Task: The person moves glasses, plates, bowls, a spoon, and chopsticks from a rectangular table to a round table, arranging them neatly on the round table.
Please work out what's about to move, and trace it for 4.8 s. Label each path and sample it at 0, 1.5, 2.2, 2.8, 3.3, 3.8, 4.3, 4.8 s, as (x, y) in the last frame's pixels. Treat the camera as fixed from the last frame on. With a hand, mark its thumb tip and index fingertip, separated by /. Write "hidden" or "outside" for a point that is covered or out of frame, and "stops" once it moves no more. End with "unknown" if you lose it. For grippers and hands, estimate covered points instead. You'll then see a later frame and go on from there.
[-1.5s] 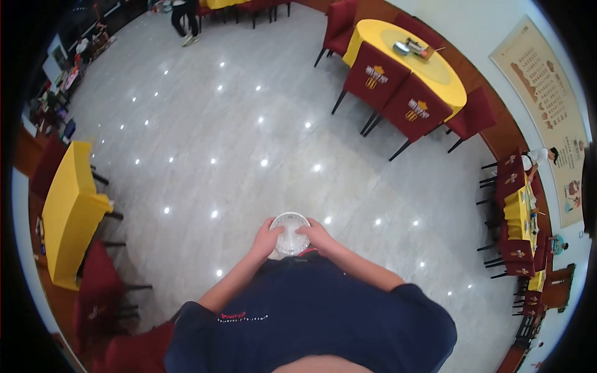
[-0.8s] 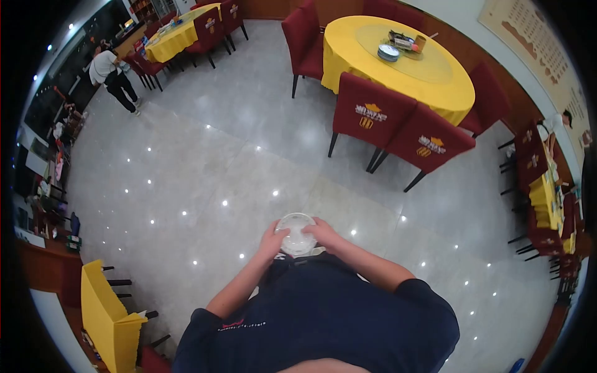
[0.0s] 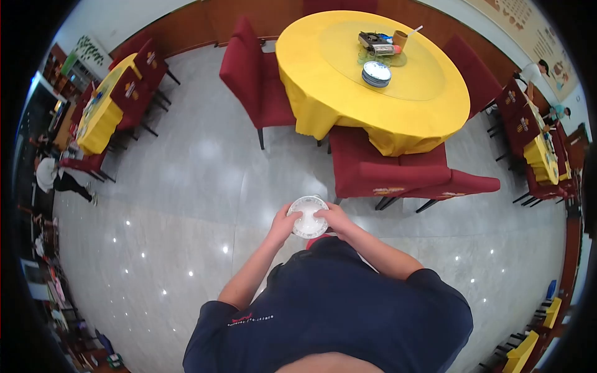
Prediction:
stack of small white bowls: (309, 216) (349, 45) (315, 50) stops
left hand: (300, 214)/(298, 205) (346, 67)/(347, 68) (322, 65)/(322, 69) (310, 114)/(314, 115) (330, 201)/(328, 200) (402, 309)/(401, 305) (400, 308)/(398, 305) (417, 331)/(416, 329)
right hand: (316, 215)/(313, 207) (350, 69)/(353, 74) (341, 110)/(343, 116) (305, 208)/(305, 214) (307, 269)/(308, 269) (271, 323)/(270, 321) (309, 365)/(305, 364) outside

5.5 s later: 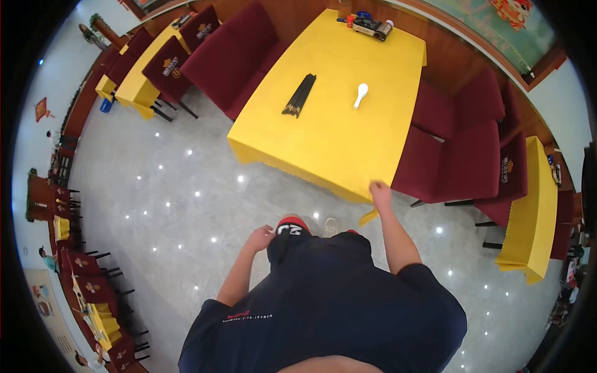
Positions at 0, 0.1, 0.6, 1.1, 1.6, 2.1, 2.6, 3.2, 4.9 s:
stack of white ceramic spoons: (361, 94) (361, 94) (366, 102) (357, 125) (358, 296) (342, 365) outside outside outside
left hand: (274, 235)/(271, 229) (272, 222)/(270, 216) (266, 152)/(267, 150) (332, 122)/(335, 117) (358, 288)/(363, 287) (341, 355)/(344, 356) outside outside outside
right hand: (373, 183)/(373, 186) (363, 141)/(366, 143) (358, 115)/(364, 121) (349, 138)/(350, 143) (340, 285)/(340, 288) (335, 345)/(333, 345) outside outside outside

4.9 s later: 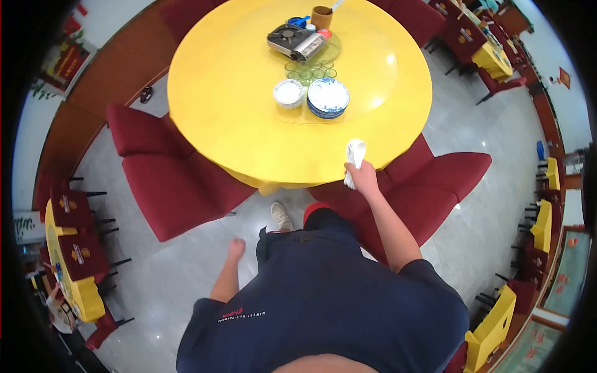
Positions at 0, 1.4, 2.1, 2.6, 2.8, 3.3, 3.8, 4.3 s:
stack of white ceramic spoons: (354, 158) (341, 81) (347, 81) (342, 82) (342, 83) (341, 85) (339, 84) (337, 82)
left hand: (244, 243)/(243, 243) (310, 135)/(308, 135) (304, 135)/(302, 135) (302, 137)/(300, 137) stops
right hand: (348, 165)/(350, 168) (339, 97)/(344, 99) (340, 93)/(342, 99) (336, 95)/(341, 101) stops

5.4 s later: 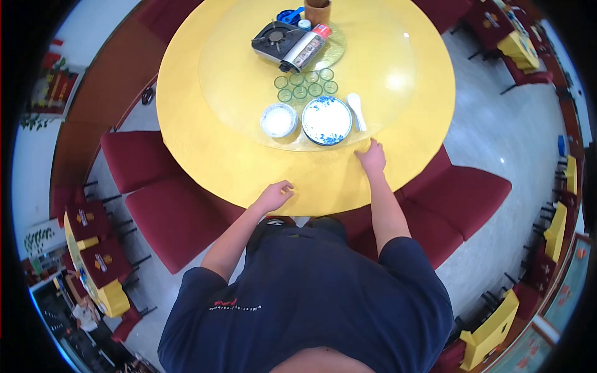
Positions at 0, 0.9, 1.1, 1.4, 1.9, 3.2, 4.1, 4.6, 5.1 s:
left hand: (292, 193)/(291, 188) (268, 204)/(266, 202) (316, 262)/(314, 258) (360, 298)/(362, 293) (395, 265)/(392, 263) (480, 291)/(480, 289) (500, 323)/(500, 321) (498, 323)/(496, 323) (496, 323)/(494, 324)
right hand: (359, 153)/(373, 140) (335, 313)/(333, 312) (331, 328)/(327, 327) (360, 333)/(359, 332) (372, 344)/(369, 343) (447, 342)/(444, 341) (497, 327)/(493, 330) stops

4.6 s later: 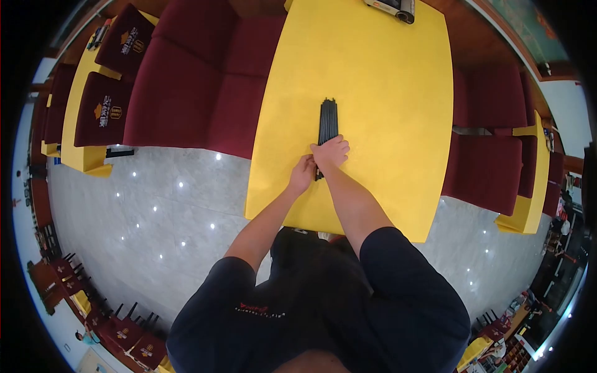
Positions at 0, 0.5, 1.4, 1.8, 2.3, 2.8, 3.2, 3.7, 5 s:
bundle of black chopsticks: (327, 135) (320, 146) (313, 159) (316, 176) (339, 210) (385, 323) (385, 338) (394, 369) outside
left hand: (312, 162)/(314, 157) (319, 172)/(323, 169) (309, 189)/(316, 180) (274, 200)/(278, 192) (324, 197)/(319, 187) (417, 297)/(421, 292) (397, 326)/(394, 325) (389, 365)/(385, 363) outside
right hand: (318, 146)/(339, 142) (318, 156)/(336, 155) (314, 174)/(326, 168) (317, 186)/(326, 179) (333, 215)/(337, 210) (368, 300)/(370, 298) (373, 315)/(369, 313) (390, 349)/(389, 348) outside

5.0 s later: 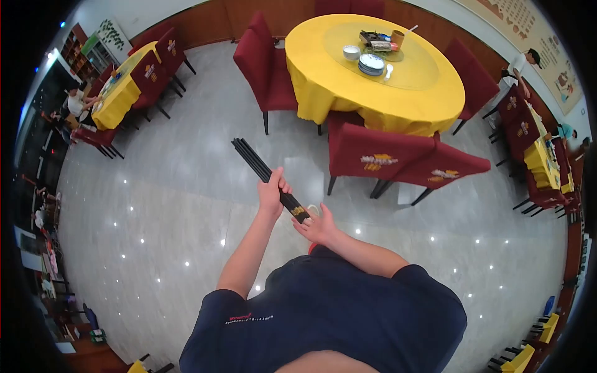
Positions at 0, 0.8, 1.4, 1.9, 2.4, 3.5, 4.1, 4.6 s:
bundle of black chopsticks: (271, 180) (278, 19) (322, 16) (337, 26) (342, 24) stops
round glass turntable: (381, 54) (381, 54) (381, 54) (381, 54) (381, 54) (381, 54) (381, 54) (370, 47)
left hand: (280, 169)/(277, 178) (294, 72)/(293, 77) (323, 59)/(321, 60) (339, 56)/(336, 58) (341, 56)/(337, 53) (336, 53)/(331, 52) (280, 76)/(276, 78) (268, 77)/(264, 80)
right hand: (320, 203)/(301, 209) (285, 84)/(282, 92) (307, 67)/(312, 72) (349, 96)/(353, 101) (353, 94)/(355, 98) (369, 91)/(369, 95) (379, 90)/(378, 93) (377, 90)/(374, 90)

